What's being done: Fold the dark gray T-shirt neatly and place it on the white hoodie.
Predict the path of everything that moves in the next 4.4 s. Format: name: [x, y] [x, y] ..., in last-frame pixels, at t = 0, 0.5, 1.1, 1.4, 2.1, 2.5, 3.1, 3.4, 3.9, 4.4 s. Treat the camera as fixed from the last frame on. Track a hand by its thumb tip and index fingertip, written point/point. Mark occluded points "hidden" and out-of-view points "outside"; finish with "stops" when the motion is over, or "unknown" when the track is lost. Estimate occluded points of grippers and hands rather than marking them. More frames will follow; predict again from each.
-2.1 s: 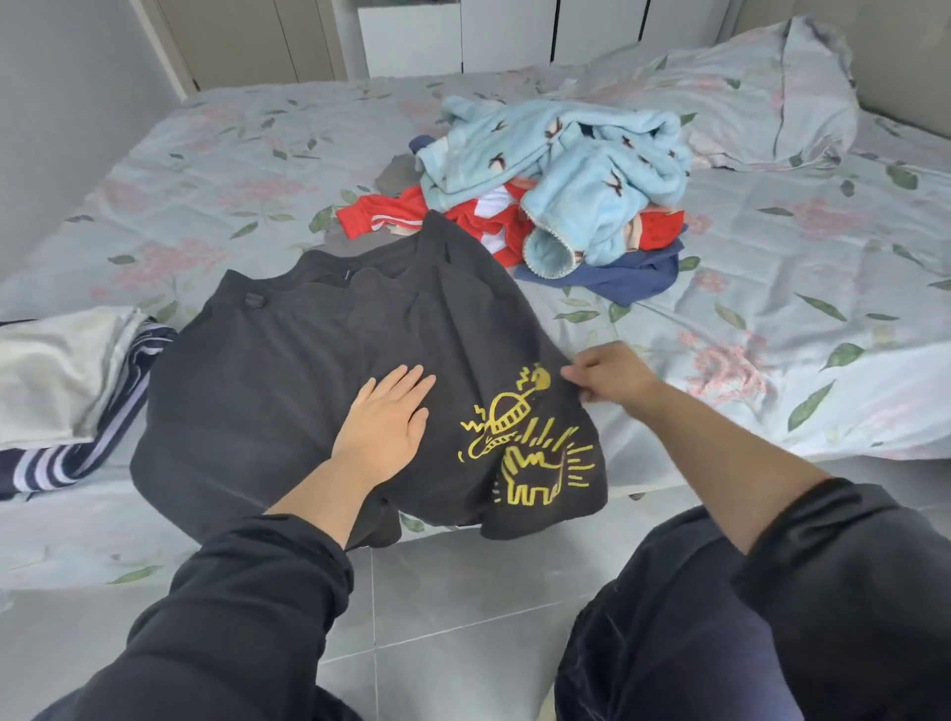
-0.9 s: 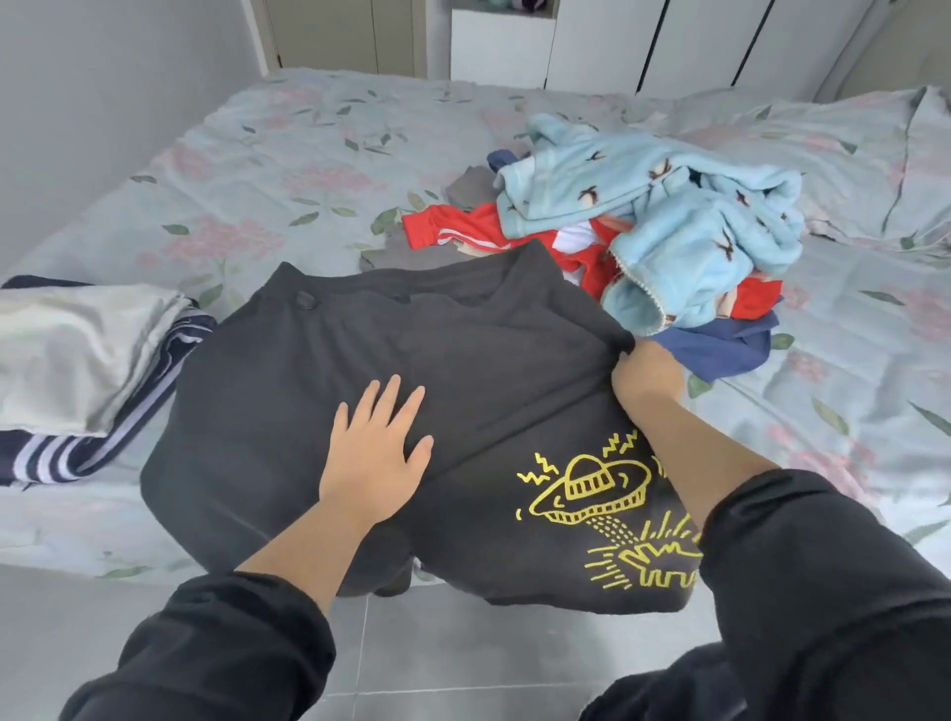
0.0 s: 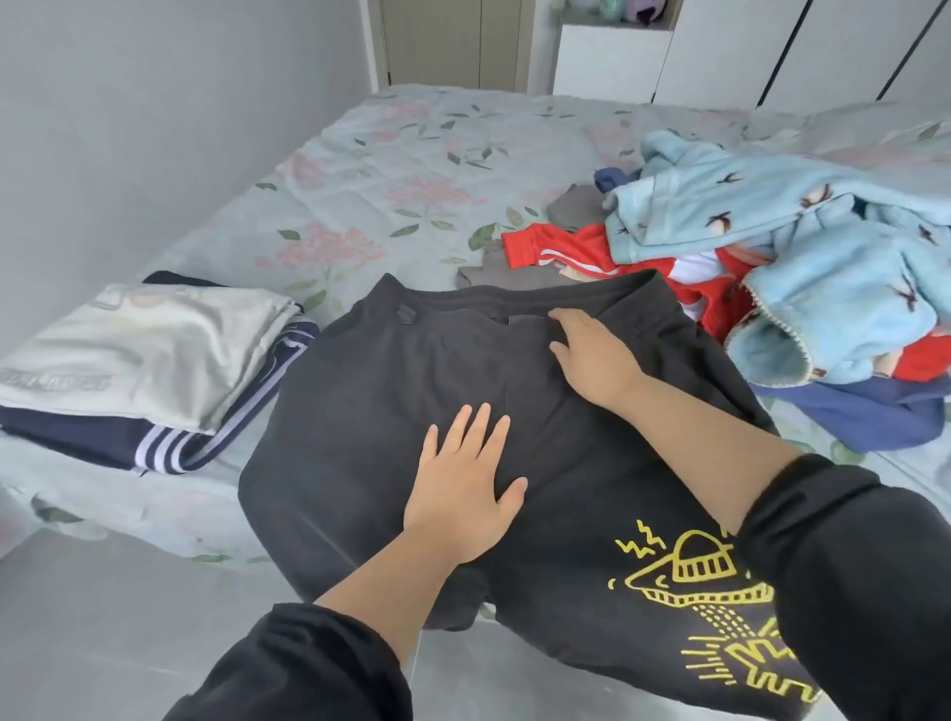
dark gray shorts with yellow print: [513, 439] [514, 440] [519, 459] [516, 458] [586, 504] [589, 481] [587, 459] [603, 467] [616, 471] [611, 473]
left hand: [519, 472]/[502, 411] [518, 468]/[501, 407] [365, 509]/[358, 452] [287, 514]/[241, 488] [675, 514]/[672, 465] [471, 487]/[471, 437] [478, 425]/[464, 386] [497, 437]/[480, 390] [498, 433]/[486, 394] [501, 413]/[493, 373]
right hand: [552, 343]/[551, 315] [538, 329]/[553, 307] [566, 476]/[576, 430] [518, 522]/[523, 462] [769, 480]/[725, 477] [627, 490]/[650, 484] [718, 485]/[716, 505] [645, 391]/[644, 410] [681, 393]/[666, 386] [663, 340]/[650, 331]

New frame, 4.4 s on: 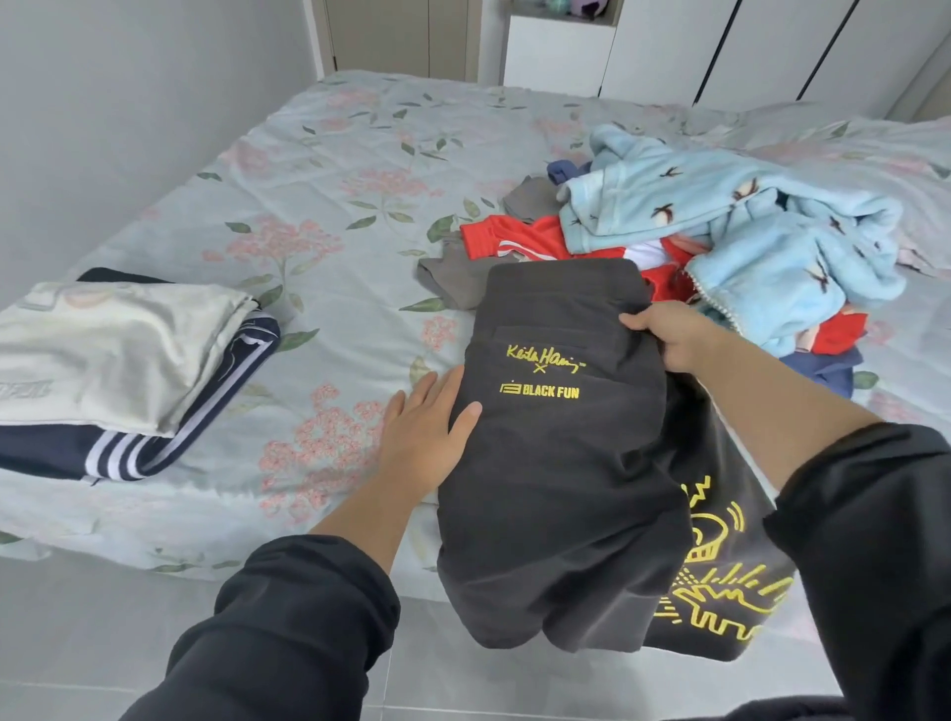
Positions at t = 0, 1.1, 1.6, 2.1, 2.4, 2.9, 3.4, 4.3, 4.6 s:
dark gray shorts with yellow print: [572, 453] [583, 455] [600, 462] [598, 461] [597, 457] [607, 463] [612, 464] [690, 525] [568, 474]
left hand: [468, 401]/[458, 363] [487, 423]/[472, 379] [508, 448]/[475, 393] [504, 455]/[482, 393] [510, 455]/[497, 395] [511, 453]/[501, 394] [510, 450]/[496, 391] [517, 308]/[540, 338] [382, 290]/[385, 287]
right hand: [616, 325]/[604, 317] [682, 468]/[650, 458] [748, 560]/[731, 543] [742, 445]/[744, 472] [678, 400]/[699, 422] [701, 404]/[694, 399] [685, 390]/[670, 357] [790, 476]/[740, 417] [723, 426]/[725, 428]

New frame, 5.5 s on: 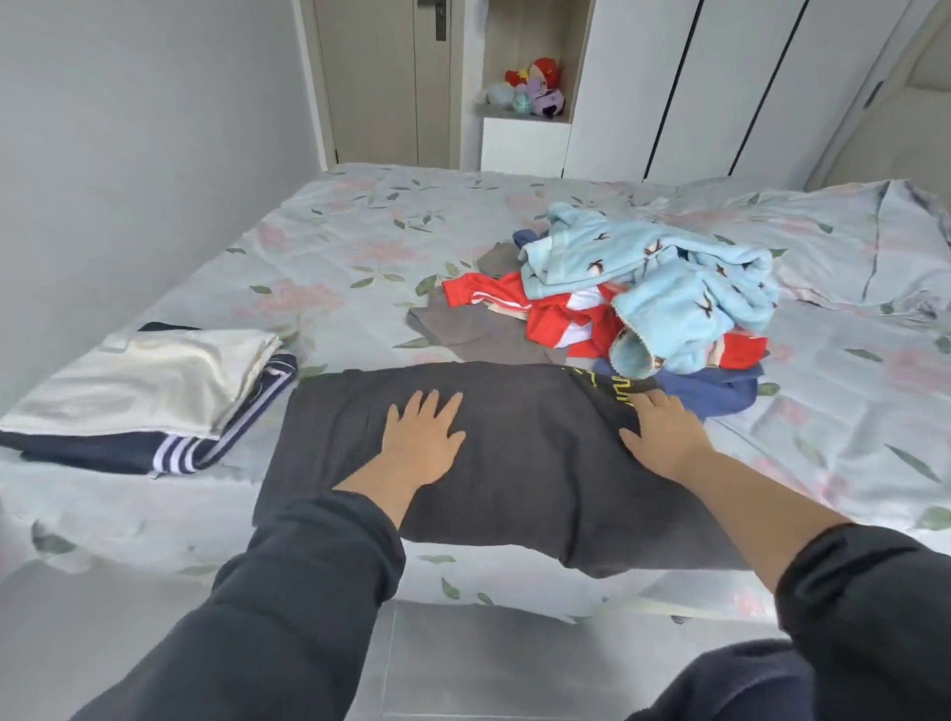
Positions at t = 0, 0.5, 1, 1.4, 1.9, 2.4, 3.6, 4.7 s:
dark gray shorts with yellow print: [505, 461] [500, 455] [497, 455] [493, 461] [495, 458] [494, 456] [506, 455] [566, 456]
left hand: [458, 428]/[454, 389] [460, 437]/[456, 401] [459, 437]/[456, 401] [459, 437]/[456, 401] [456, 437]/[453, 402] [454, 434]/[451, 403] [361, 418]/[360, 384] [542, 384]/[555, 381]
right hand: [620, 430]/[632, 397] [680, 374]/[685, 390] [633, 389]/[624, 384] [664, 384]/[686, 394] [667, 424]/[687, 448] [696, 444]/[719, 442] [518, 434]/[524, 401] [640, 401]/[604, 422]

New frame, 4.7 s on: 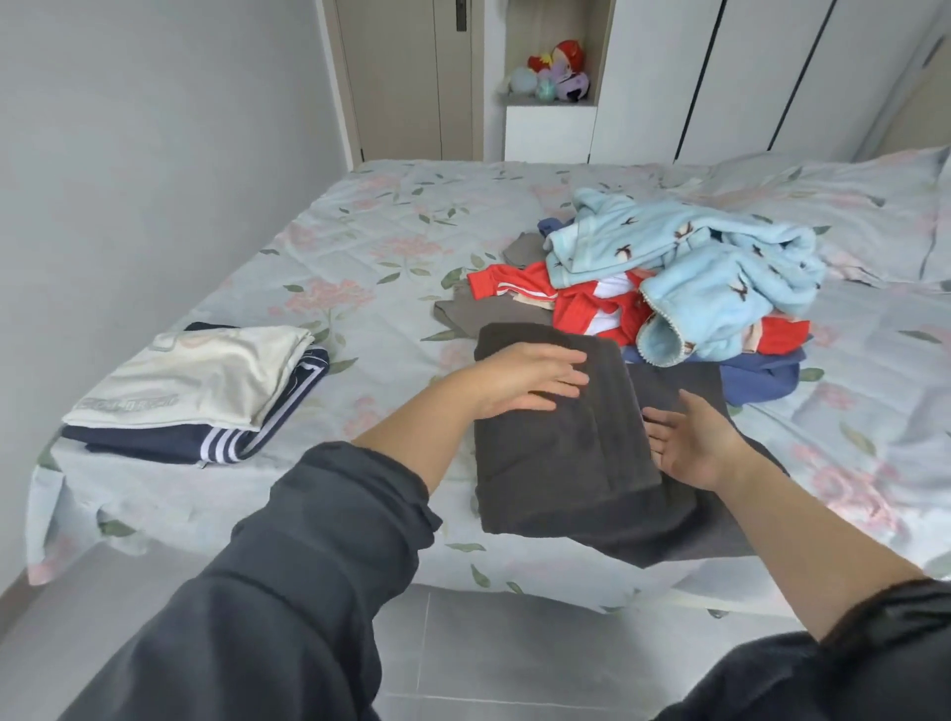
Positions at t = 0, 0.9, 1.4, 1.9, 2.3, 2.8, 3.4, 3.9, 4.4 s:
dark gray shorts with yellow print: [594, 446] [642, 452] [594, 436] [525, 433] [516, 430] [522, 428] [439, 428] [474, 439] [494, 431]
left hand: [567, 373]/[580, 369] [581, 424]/[549, 424] [516, 409]/[523, 389] [501, 431]/[492, 377] [520, 495]/[518, 429] [441, 436]/[449, 414] [258, 389]/[280, 388] [376, 391]/[353, 388] [369, 418]/[352, 418]
right hand: [670, 390]/[633, 411] [726, 459]/[752, 470] [668, 424]/[659, 428] [586, 414]/[615, 408] [572, 416]/[590, 425] [567, 413]/[578, 416] [370, 342]/[355, 351] [442, 400]/[459, 400] [420, 415]/[431, 366]

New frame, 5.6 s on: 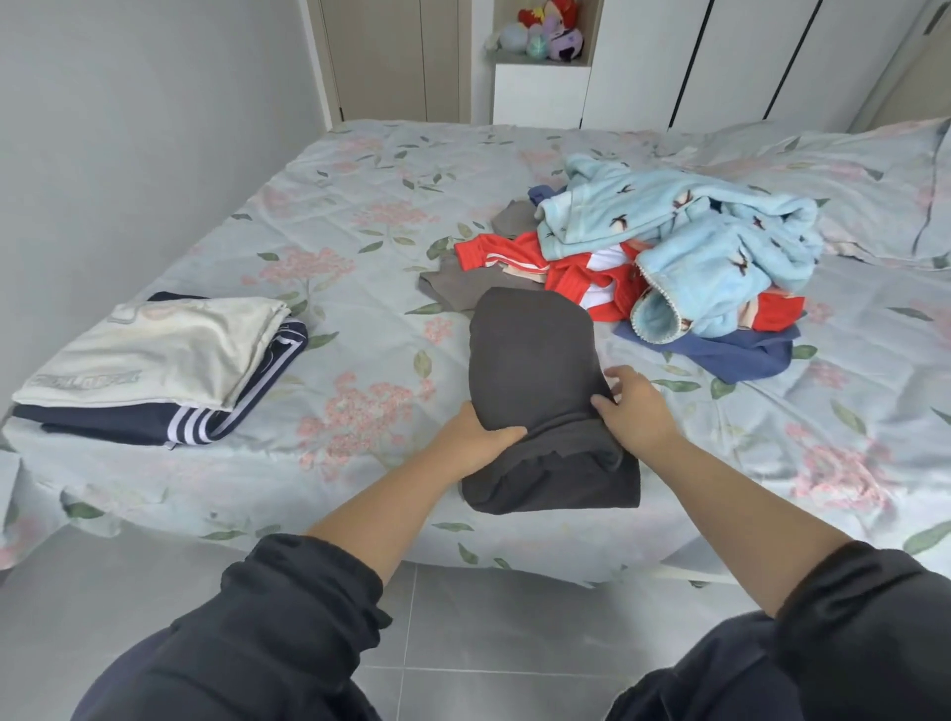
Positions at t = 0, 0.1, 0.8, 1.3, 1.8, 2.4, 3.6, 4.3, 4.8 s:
dark gray shorts with yellow print: [541, 398] [540, 399] [543, 414] [525, 410] [450, 403] [450, 421] [510, 402] [515, 402] [518, 398]
left hand: [526, 420]/[495, 402] [512, 409]/[484, 403] [496, 507]/[493, 520] [487, 456]/[487, 451] [444, 400]/[427, 360] [403, 416]/[393, 385] [392, 396]/[396, 405] [391, 376]/[397, 389] [397, 342]/[394, 362]
right hand: [593, 397]/[604, 377] [572, 396]/[577, 385] [639, 462]/[605, 447] [557, 442]/[556, 447] [539, 355]/[543, 334] [480, 352]/[420, 322] [625, 398]/[618, 371] [626, 350]/[630, 371] [627, 324]/[628, 347]

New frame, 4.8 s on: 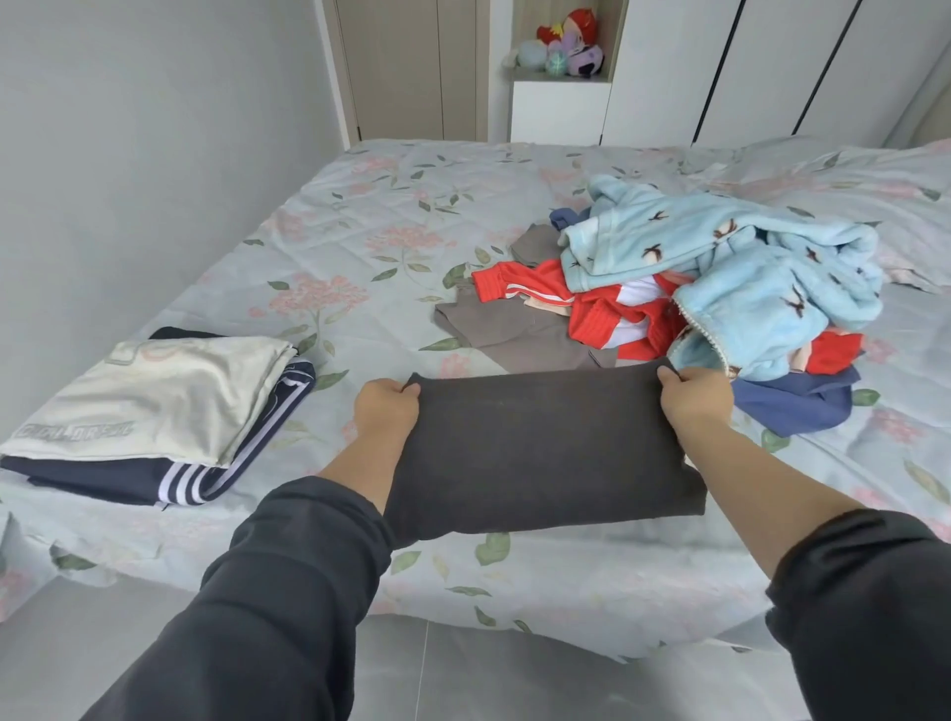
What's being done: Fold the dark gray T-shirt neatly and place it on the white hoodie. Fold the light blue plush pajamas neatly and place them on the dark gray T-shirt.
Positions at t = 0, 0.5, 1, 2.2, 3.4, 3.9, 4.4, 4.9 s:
dark gray shorts with yellow print: [542, 450] [543, 457] [530, 451] [152, 264] [190, 383] stops
light blue plush pajamas: [731, 263] [731, 263] [731, 263] [731, 263] [731, 263] [731, 263] [732, 255] [680, 173]
left hand: [410, 385]/[406, 409] [466, 438]/[452, 400] [432, 460]/[418, 473] outside/[8, 289] [401, 356]/[390, 288] [659, 348]/[663, 278] [644, 340]/[637, 273] [827, 104]/outside
right hand: [665, 368]/[666, 394] [622, 425]/[639, 408] [615, 432]/[618, 438] [138, 243]/[144, 242] [450, 349]/[465, 296] [737, 364]/[773, 301] [758, 304]/[754, 286] outside

